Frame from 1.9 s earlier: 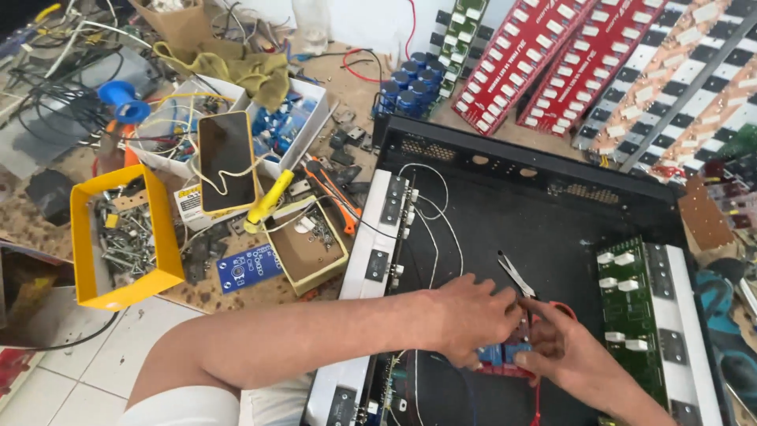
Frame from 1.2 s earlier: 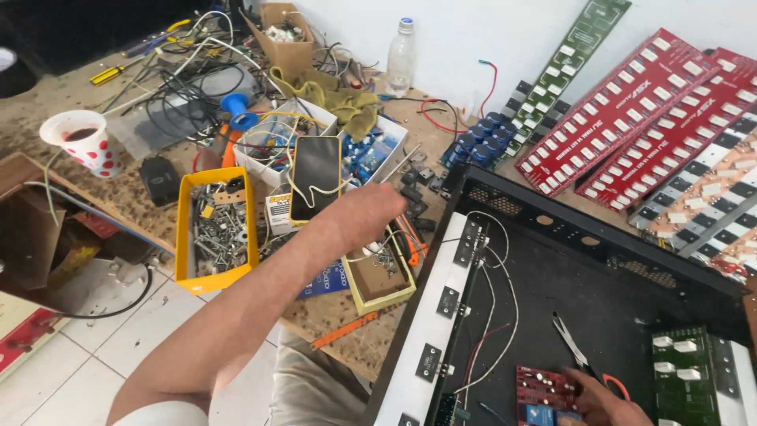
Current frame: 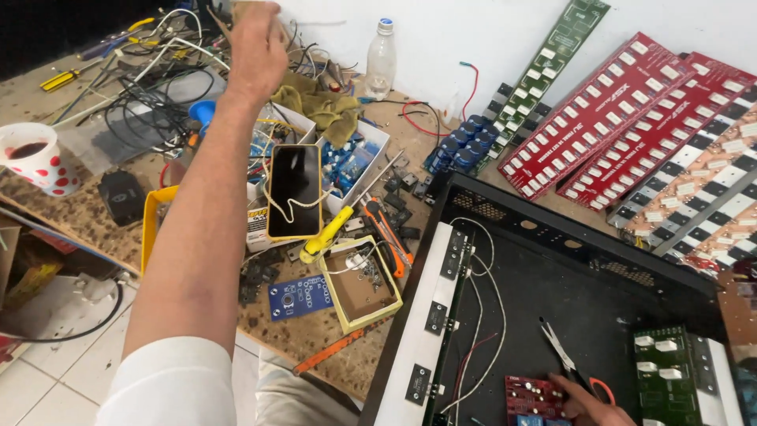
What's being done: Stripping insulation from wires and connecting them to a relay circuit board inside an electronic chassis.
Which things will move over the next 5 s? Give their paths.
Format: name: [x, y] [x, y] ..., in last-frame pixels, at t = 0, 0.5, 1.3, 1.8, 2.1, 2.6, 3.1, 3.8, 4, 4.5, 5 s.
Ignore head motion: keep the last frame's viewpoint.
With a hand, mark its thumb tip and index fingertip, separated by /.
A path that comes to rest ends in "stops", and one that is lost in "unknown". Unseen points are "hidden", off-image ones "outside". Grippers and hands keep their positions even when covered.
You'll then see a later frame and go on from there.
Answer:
red relay circuit board: [538, 402] [526, 407] [515, 423] [510, 405] [510, 411] [516, 421] outside [567, 380] [585, 362] [582, 387] [574, 379]
left hand: [273, 25]/[282, 9] [372, 230]/[387, 202] [494, 420]/[553, 382] [487, 373]/[521, 376] [485, 376]/[527, 373] [477, 382]/[525, 375] [519, 399]/[574, 379] [543, 343]/[576, 339] [558, 330]/[581, 323] [542, 345]/[573, 339] [554, 337]/[581, 334]
right hand: [568, 421]/[556, 379] [547, 421]/[542, 370] [556, 419]/[553, 408] [554, 413]/[553, 385] [552, 411]/[552, 384] [555, 403]/[547, 374] [565, 394]/[556, 399] outside outside outside outside/[505, 425]

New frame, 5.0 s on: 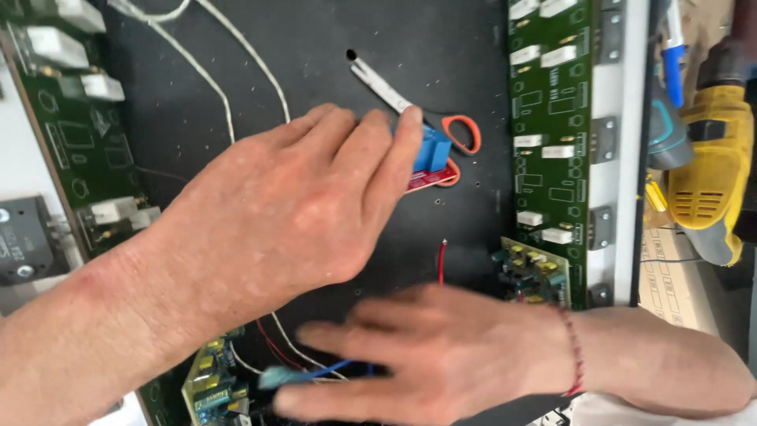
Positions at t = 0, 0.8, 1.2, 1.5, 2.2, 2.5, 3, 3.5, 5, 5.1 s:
red relay circuit board: [428, 160] [426, 216] [354, 177] [346, 193] stops
orange and black scissors: [410, 110] [410, 110] [410, 110] [410, 110] [417, 115] [488, 198] [444, 380] [444, 371] [461, 372] [453, 369]
thick red wire: [421, 365] [421, 365] [429, 369] [430, 369] [389, 369] [391, 370] [397, 385] [402, 398] [413, 339] [404, 335]
blue wire: [331, 368] [359, 320] stops
left hand: [355, 146]/[408, 110] [345, 206]/[425, 177] [404, 239]/[405, 204] [352, 299]/[404, 256] [400, 355]/[409, 334] [396, 366]/[407, 341] [406, 383]/[419, 358] [408, 396]/[422, 359] [420, 379]/[431, 379] [422, 385]/[418, 370]
right hand: [341, 399]/[289, 397] [460, 316]/[445, 282] [493, 359]/[468, 344] [494, 364]/[480, 372] [469, 155]/[447, 110] [543, 268]/[564, 204] [474, 413]/[481, 362] [483, 405]/[480, 350] [496, 401]/[503, 351] [486, 411]/[490, 348]

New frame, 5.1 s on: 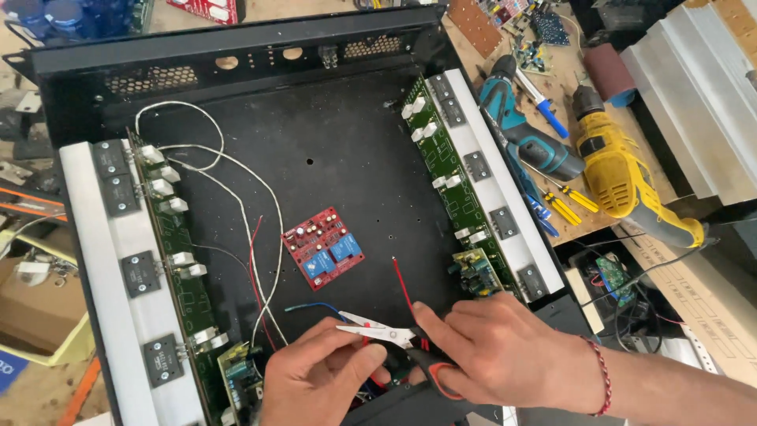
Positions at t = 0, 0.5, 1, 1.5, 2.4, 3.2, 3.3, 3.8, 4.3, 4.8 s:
orange and black scissors: [405, 340] [393, 351] [409, 347] [407, 347] [502, 345] [745, 283] [730, 286] [631, 279] [452, 308] [444, 315]
thick red wire: [368, 324] [367, 374] [367, 385] [374, 340] [385, 356] [390, 368] stops
thick red wire: [438, 314] [438, 314] [438, 314] [438, 314] [438, 314] [433, 346] [431, 338] [426, 316] [416, 337] [419, 338]
left hand: [380, 351]/[379, 345] [376, 360]/[389, 345] [380, 354]/[391, 377] [379, 356]/[388, 345] [388, 359]/[385, 381] [441, 306]/[419, 311] [448, 313]/[431, 305] [430, 315]/[433, 315] [417, 317]/[429, 318] [419, 320]/[430, 318]
right hand: [430, 361]/[415, 308] [426, 358]/[391, 298] [437, 334]/[421, 305] [413, 371]/[410, 311] [474, 324]/[480, 302] [651, 270]/[680, 258] [645, 273]/[677, 262] [567, 293]/[597, 259] [444, 343]/[463, 290] [444, 343]/[456, 299]

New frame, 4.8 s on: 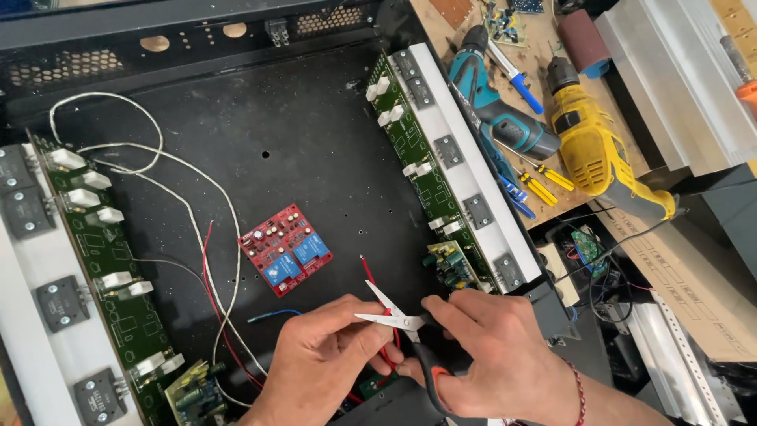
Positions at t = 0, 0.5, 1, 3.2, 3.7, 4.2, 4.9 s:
orange and black scissors: [412, 327] [420, 338] [432, 340] outside outside outside [415, 349]
thick red wire: [387, 353] [396, 330] [402, 325] hidden hidden [397, 386] [377, 366]
left hand: [388, 330]/[400, 326] [390, 345]/[405, 322] [400, 344]/[410, 358] unknown
right hand: [416, 352]/[426, 304] [409, 372]/[429, 310] [466, 353]/[456, 328] outside outside outside [434, 369]/[437, 323]

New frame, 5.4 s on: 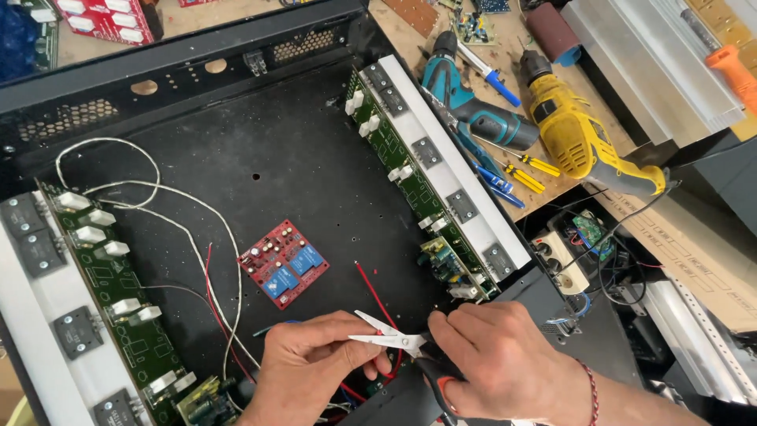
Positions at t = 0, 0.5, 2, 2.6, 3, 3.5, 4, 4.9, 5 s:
orange and black scissors: [413, 346] [423, 331] [417, 342] [413, 344] [424, 350] [567, 313] [382, 249] [336, 216] [336, 216]
thick red wire: [386, 370] [384, 362] [388, 357] [390, 372] [395, 371] [393, 349] [384, 360] [385, 335] [387, 336]
left hand: [380, 343]/[390, 336] [383, 351]/[385, 336] [388, 344]/[396, 342] [382, 344]/[393, 335] [390, 355]/[395, 357] [395, 351]/[401, 351] [387, 341]/[392, 332] [386, 338]/[391, 352] [387, 340]/[390, 355]
right hand: [445, 354]/[434, 324] [422, 361]/[443, 322] [444, 348]/[437, 314] [451, 348]/[432, 309] [458, 345]/[442, 317] [573, 337]/[561, 314] [394, 281]/[416, 254] [404, 335]/[392, 326] [404, 339]/[395, 324]

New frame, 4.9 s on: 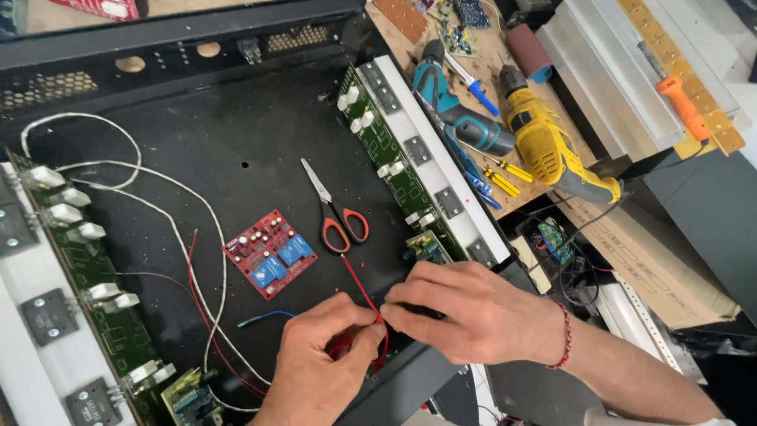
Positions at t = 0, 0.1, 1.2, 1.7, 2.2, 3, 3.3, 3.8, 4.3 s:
thick red wire: [380, 322] [381, 323] [387, 330] [388, 329] [389, 331] [372, 346] hidden hidden hidden
left hand: [380, 326]/[385, 339] [381, 327]/[383, 342] [383, 333]/[391, 344] [382, 330]/[390, 344] [385, 333]/[393, 342] [363, 342]/[370, 332] [366, 339]/[362, 356] [346, 348]/[353, 354] [347, 340]/[360, 345]
right hand: [407, 316]/[394, 309] [407, 320]/[396, 308] [407, 343]/[400, 326] [423, 317]/[418, 319] [409, 338]/[418, 334] [394, 320]/[384, 304] [371, 338]/[357, 324] [367, 348]/[379, 348] [376, 352]/[363, 329]

